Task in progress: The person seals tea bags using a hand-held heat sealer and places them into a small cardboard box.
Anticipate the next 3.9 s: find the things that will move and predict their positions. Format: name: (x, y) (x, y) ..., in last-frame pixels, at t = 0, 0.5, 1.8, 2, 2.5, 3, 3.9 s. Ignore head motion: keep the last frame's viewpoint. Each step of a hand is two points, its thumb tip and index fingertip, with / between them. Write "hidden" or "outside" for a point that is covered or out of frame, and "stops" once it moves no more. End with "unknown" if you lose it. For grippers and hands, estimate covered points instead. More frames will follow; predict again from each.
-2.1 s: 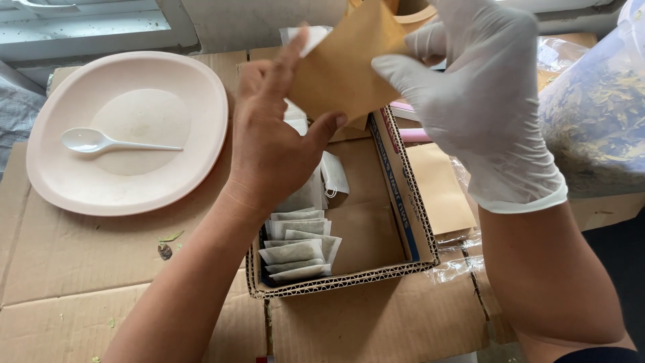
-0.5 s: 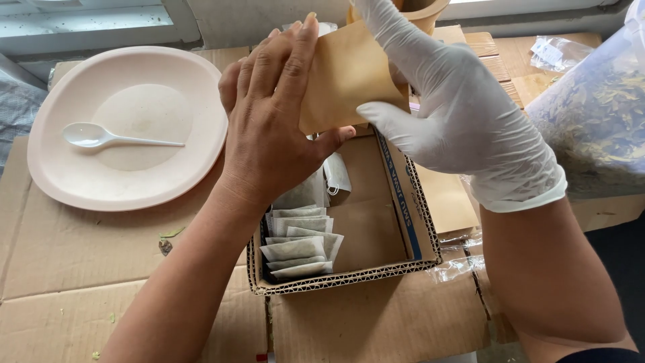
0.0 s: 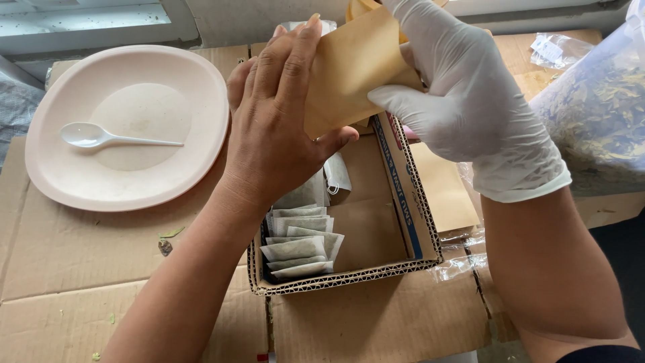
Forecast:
brown paper pouch: (353, 71) (356, 78) (342, 104) (342, 109) (341, 103) (342, 105) (314, 78)
left hand: (359, 136)/(311, 27) (357, 139)/(318, 33) (366, 137)/(332, 58) (366, 143)/(333, 66) (357, 143)/(333, 49) (364, 139)/(346, 80) (349, 113)/(292, 46)
right hand: (380, 95)/outside (386, 98)/(350, 4) (362, 141)/(324, 23) (355, 142)/(328, 23) (375, 121)/(334, 11) (372, 112)/(341, 2) (355, 179)/(384, 188)

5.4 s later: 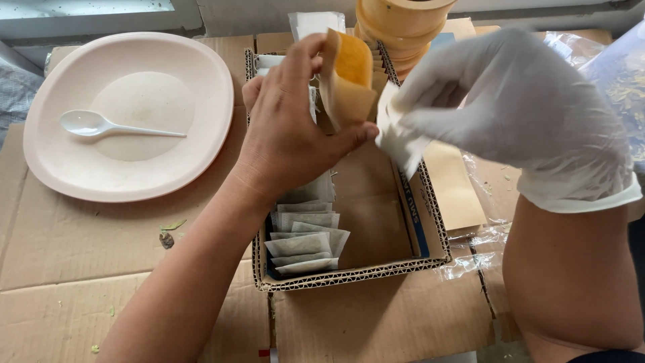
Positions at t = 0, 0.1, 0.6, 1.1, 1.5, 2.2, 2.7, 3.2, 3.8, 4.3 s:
brown paper pouch: (348, 81) (354, 92) (360, 111) (357, 114) (354, 118) (352, 115) (350, 112) (348, 112) (349, 110) (343, 110)
white tea bag with string: (401, 129) (409, 107) (423, 62) (415, 70) (397, 69) (389, 60) (387, 60) (381, 64) (384, 65) (379, 73)
left hand: (374, 136)/(328, 45) (378, 151)/(339, 54) (374, 171)/(347, 78) (371, 170)/(344, 82) (368, 174)/(345, 77) (371, 168)/(342, 73) (372, 165)/(339, 71) (372, 166)/(339, 75) (373, 165)/(339, 68) (370, 165)/(339, 77)
right hand: (407, 124)/(399, 122) (434, 80)/(412, 84) (457, 22)/(477, 28) (427, 57)/(452, 86) (392, 63)/(389, 43) (373, 72)/(381, 46) (399, 72)/(371, 57) (388, 78)/(365, 75) (391, 73)/(358, 22) (380, 108)/outside

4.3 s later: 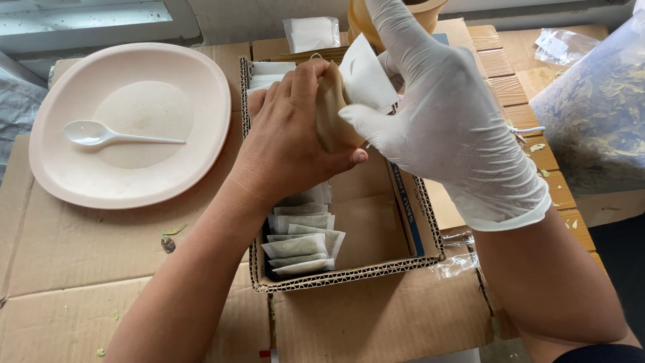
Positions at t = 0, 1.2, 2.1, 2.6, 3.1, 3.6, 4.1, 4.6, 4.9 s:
brown paper pouch: (334, 113) (346, 117) (346, 113) (341, 120) (339, 106) (340, 107) (337, 107) (346, 104) (345, 107)
white tea bag with string: (365, 77) (376, 97) (359, 85) hidden hidden hidden hidden hidden hidden
left hand: (364, 165)/(330, 81) (334, 96)/(335, 97) (332, 96)/(332, 95) (333, 98)/(333, 99) (319, 88)/(321, 92) (320, 90)/(322, 94) (319, 89)/(321, 94) (308, 87)/(310, 88) (310, 90)/(314, 91)
right hand: (368, 110)/outside (377, 102)/(340, 7) (366, 103)/(333, 20) (367, 120)/(328, 37) (345, 94)/(325, 25) (351, 103)/(326, 23) (352, 104)/(319, 30) (397, 100)/(356, 23) (400, 97)/(359, 37)

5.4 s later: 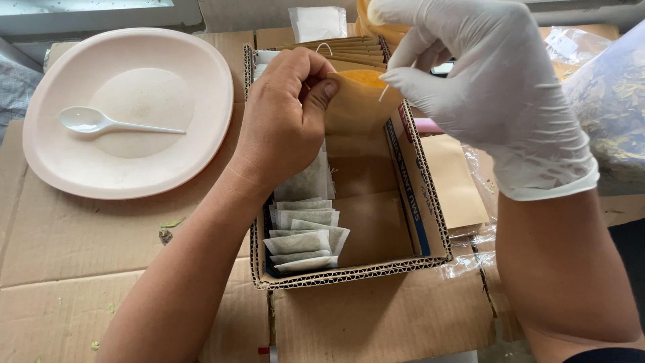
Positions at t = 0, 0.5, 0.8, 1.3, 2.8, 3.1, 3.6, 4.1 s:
left hand: (329, 81)/(327, 88) (329, 82)/(327, 89) (331, 85)/(331, 89) (331, 81)/(326, 90) (328, 81)/(326, 90) (322, 79)/(322, 84) (345, 86)/(340, 75) (342, 81)/(333, 68)
right hand: (406, 78)/(382, 60) (400, 96)/(381, 48) (391, 81)/(385, 72) (417, 67)/(382, 42) (393, 81)/(360, 13) (385, 80)/(359, 29) (371, 79)/(348, 37) (376, 79)/(357, 32)

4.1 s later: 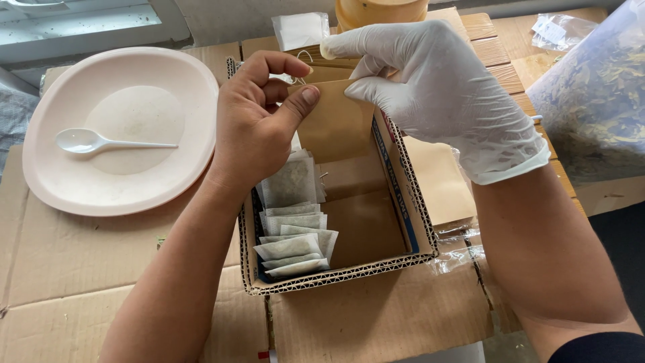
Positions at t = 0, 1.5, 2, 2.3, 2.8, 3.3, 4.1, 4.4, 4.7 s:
brown paper pouch: (337, 117) (350, 128) (353, 125) (349, 126) (336, 105) (339, 119) (332, 115) stops
pink hand-held heat sealer: hidden (407, 111) (421, 50) (375, 64) (338, 105) (353, 81) (347, 89) stops
left hand: (316, 89)/(307, 77) (328, 123)/(325, 99) (326, 117)/(323, 89) (325, 117)/(318, 86) (312, 123)/(315, 65) (318, 105)/(287, 49) (314, 102)/(282, 53) (319, 102)/(282, 58) (319, 105)/(286, 60)
right hand: (348, 85)/(325, 42) (392, 115)/(432, 92) (392, 26)/(446, 55) (383, 37)/(373, 52) (339, 91)/(333, 94) (363, 114)/(331, 55) (363, 116)/(342, 58) (362, 118)/(343, 62) (365, 110)/(340, 64)

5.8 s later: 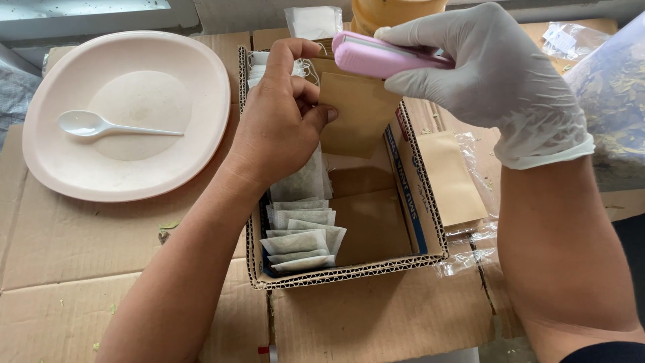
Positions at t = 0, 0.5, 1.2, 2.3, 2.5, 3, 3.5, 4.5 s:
brown paper pouch: (358, 113) (356, 116) (354, 115) (356, 128) stops
pink hand-held heat sealer: (385, 57) (371, 82) (370, 83) (363, 87) (363, 86) (362, 87) (366, 84) (364, 89)
left hand: (331, 112)/(319, 60) (333, 111)/(316, 62) (332, 109)/(316, 70) (342, 120)/(332, 75) (339, 118)/(336, 82) (338, 119)/(338, 80) (334, 115)/(337, 67) (331, 118)/(320, 52)
right hand: (389, 88)/(372, 41) (376, 103)/(358, 76) (374, 106)/(360, 70) (369, 102)/(353, 91) (367, 101)/(353, 90) (369, 100)/(353, 89) (373, 97)/(354, 85) (372, 106)/(354, 88)

